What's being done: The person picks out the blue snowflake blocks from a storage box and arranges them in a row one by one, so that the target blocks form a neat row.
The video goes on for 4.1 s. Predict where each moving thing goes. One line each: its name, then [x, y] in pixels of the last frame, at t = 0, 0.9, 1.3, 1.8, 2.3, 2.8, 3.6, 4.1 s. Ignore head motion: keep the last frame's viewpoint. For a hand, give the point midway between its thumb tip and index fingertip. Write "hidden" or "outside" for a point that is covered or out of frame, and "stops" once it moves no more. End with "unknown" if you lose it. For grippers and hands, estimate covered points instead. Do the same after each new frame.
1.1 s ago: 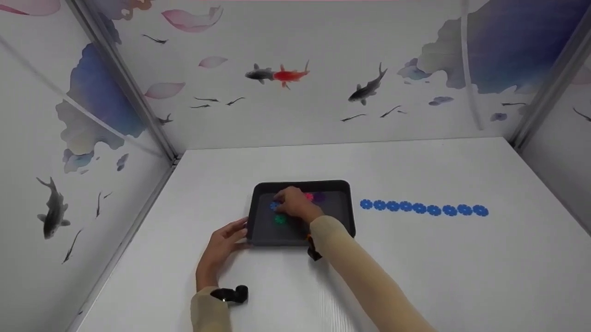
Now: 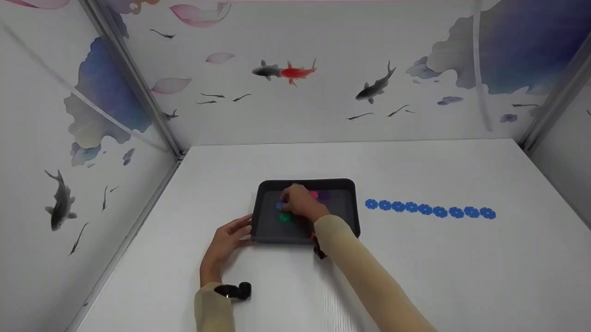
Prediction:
blue snowflake block: [280, 206] [286, 201] [294, 195] [317, 188] [345, 186] [385, 185] [466, 194] [502, 206]
right hand: [285, 206] [291, 203] [299, 197] [322, 190] [349, 189] [387, 190] [468, 199] [500, 210]

